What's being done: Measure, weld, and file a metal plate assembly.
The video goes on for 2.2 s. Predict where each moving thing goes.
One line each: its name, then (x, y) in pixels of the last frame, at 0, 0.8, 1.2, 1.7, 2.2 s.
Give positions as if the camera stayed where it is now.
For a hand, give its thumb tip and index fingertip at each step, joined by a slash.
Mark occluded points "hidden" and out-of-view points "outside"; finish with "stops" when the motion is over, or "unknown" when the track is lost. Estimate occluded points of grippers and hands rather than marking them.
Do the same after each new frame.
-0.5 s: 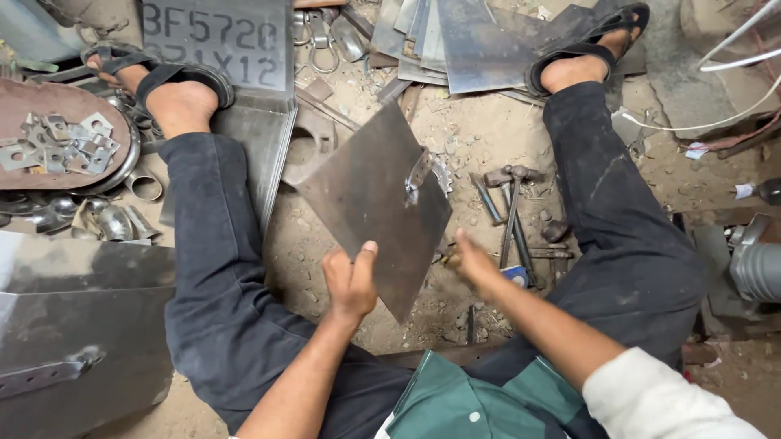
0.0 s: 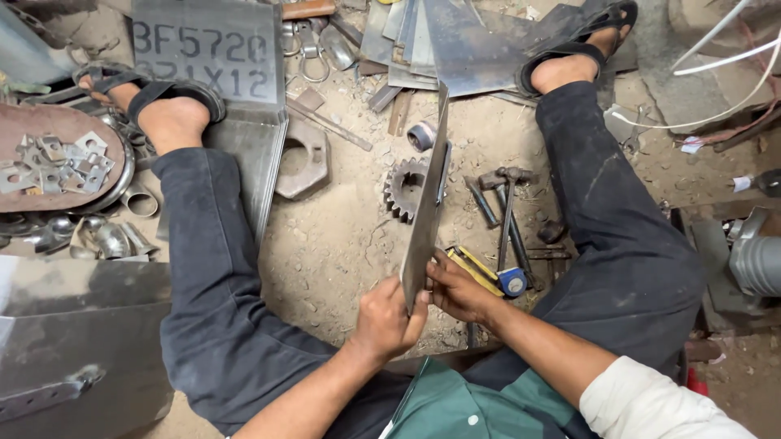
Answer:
metal plate with welded bracket and ring: (427, 205) (460, 216) (466, 231) (444, 234) (395, 223)
left hand: (422, 295)/(423, 287) (448, 326)/(439, 283) (438, 333)/(438, 296) (438, 327)/(433, 305) (417, 288)/(413, 287)
right hand: (429, 262)/(416, 249) (432, 263)/(433, 208) (436, 258)/(434, 240) (436, 262)/(442, 197) (447, 227)/(430, 234)

